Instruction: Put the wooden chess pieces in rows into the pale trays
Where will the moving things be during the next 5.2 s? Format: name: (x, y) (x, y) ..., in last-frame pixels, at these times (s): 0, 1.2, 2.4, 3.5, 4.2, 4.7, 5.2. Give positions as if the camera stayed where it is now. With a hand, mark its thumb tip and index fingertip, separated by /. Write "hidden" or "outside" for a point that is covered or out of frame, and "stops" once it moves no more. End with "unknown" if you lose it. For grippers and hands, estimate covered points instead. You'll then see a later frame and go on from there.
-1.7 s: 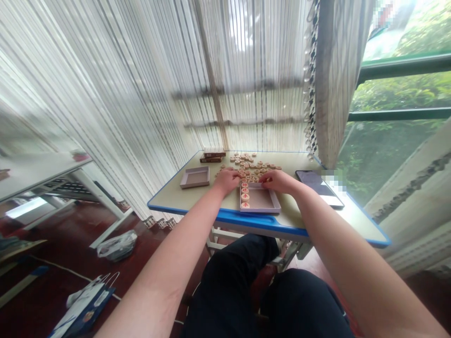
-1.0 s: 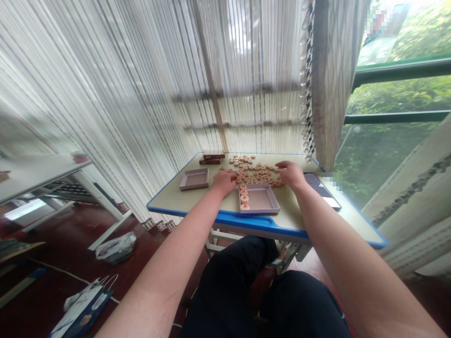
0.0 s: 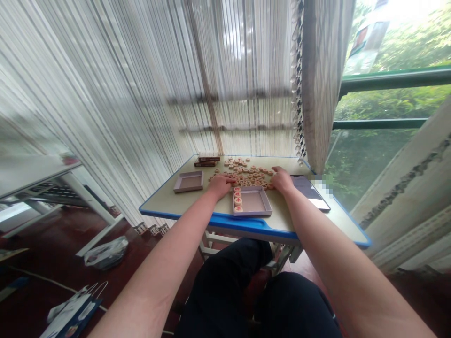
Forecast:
round wooden chess piece with red character: hidden hidden hidden hidden (255, 165) (258, 165) (248, 183)
left hand: (230, 183)/(235, 181) (227, 184)/(235, 182) (228, 182)/(233, 178) (247, 170)/(249, 171) (257, 165)/(254, 154) (253, 164)/(255, 155) (234, 164)/(238, 158)
right hand: (274, 178)/(272, 169) (263, 174)/(266, 167) (273, 177)/(270, 170) (266, 174)/(264, 173) (259, 170)/(258, 163) (259, 168)/(260, 165) (249, 185)/(249, 182)

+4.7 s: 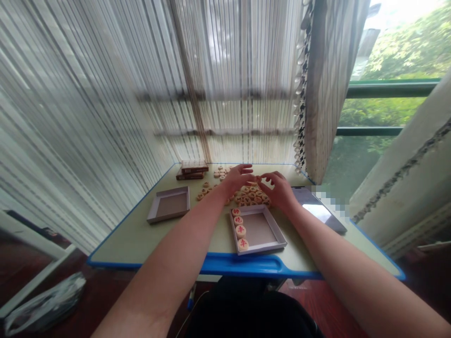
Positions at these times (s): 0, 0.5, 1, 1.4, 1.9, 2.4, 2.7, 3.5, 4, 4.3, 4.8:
round wooden chess piece with red character: (258, 178) (250, 203) (247, 219) (248, 227) (245, 238) (246, 240) (256, 240) (252, 232) (246, 228) (241, 229) (239, 229)
left hand: (253, 177)/(253, 166) (229, 177)/(232, 169) (209, 191)/(212, 182) (217, 194)/(221, 186) (216, 193)/(220, 186) (218, 193)/(221, 188) (217, 193)/(221, 189) stops
right hand: (260, 183)/(260, 178) (252, 206)/(251, 201) (254, 220)/(248, 216) (255, 231)/(251, 226) (254, 243)/(248, 235) (253, 253)/(246, 245) (256, 236)/(250, 230) (256, 239)/(255, 228) (252, 235)/(249, 227) (245, 235)/(242, 227) (245, 238)/(240, 231)

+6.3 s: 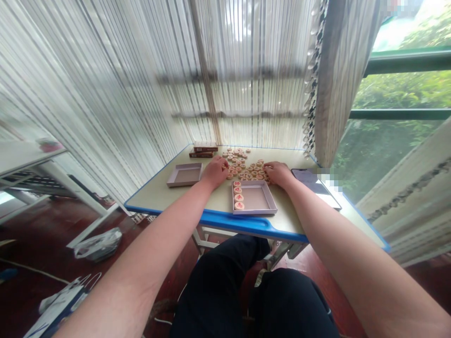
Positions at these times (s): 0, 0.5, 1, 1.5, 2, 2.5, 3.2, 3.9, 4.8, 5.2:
round wooden chess piece with red character: hidden hidden hidden hidden hidden hidden (261, 175) (261, 176) (258, 170) (246, 189)
right hand: (266, 167)/(263, 166) (273, 168)/(270, 162) (271, 169)/(264, 167) (267, 174)/(260, 175) (268, 173)/(262, 173) (261, 175)/(261, 172) (261, 176)/(261, 173) (260, 176)/(263, 174) (257, 171)/(260, 170) (247, 191)/(249, 188)

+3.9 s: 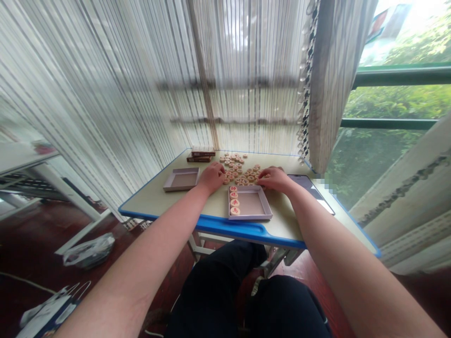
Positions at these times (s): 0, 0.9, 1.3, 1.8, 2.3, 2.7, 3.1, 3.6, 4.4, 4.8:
round wooden chess piece with red character: (257, 181) (254, 175) (243, 194) stops
right hand: (256, 182)/(259, 179) (253, 176)/(256, 176) (243, 196)/(245, 193) (243, 196)/(244, 193) (241, 194)/(242, 191) (242, 193)/(241, 191) (243, 187)/(242, 186) (273, 172)/(270, 168) (272, 178)/(273, 178) (273, 179)/(275, 172)

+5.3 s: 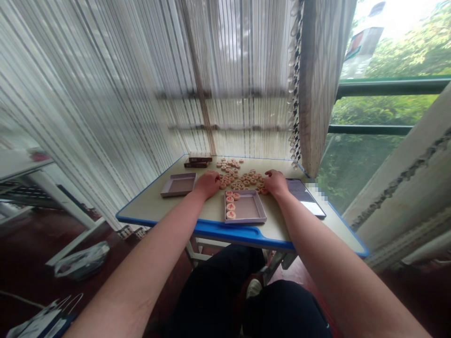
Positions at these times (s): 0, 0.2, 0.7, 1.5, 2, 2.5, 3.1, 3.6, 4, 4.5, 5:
round wooden chess piece with red character: hidden hidden hidden hidden hidden hidden hidden hidden hidden (230, 169) (243, 173)
left hand: (217, 180)/(219, 182) (217, 180)/(219, 182) (212, 175)/(220, 177) (218, 179)/(220, 178) (232, 170)/(231, 169) (233, 173)/(234, 171) (230, 172)/(229, 170) (228, 173)/(229, 172) (231, 174)/(232, 173) (234, 172)/(233, 165) (243, 175)/(242, 168)
right hand: (267, 179)/(266, 174) (263, 178)/(261, 175) (262, 178)/(261, 172) (263, 181)/(260, 179) (259, 173)/(258, 174) (258, 173)/(257, 173) (258, 172)/(257, 174) (257, 173)/(256, 174) (254, 173)/(254, 175) (255, 174)/(254, 172) (246, 179)/(244, 171)

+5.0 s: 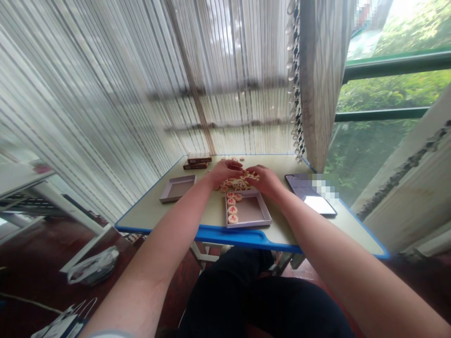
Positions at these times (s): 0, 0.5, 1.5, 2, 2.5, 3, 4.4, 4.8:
round wooden chess piece with red character: (244, 173) (244, 178) (236, 197) stops
left hand: (244, 175)/(243, 167) (240, 166)/(239, 164) (234, 164)/(233, 166) (222, 168)/(227, 166) (233, 171)/(232, 174) unknown
right hand: (247, 178)/(245, 171) (246, 180)/(244, 176) (238, 199)/(236, 194) (239, 199)/(238, 192) (239, 199)/(238, 194) (238, 198)/(239, 194) (238, 186)/(243, 190) (239, 184)/(241, 185)

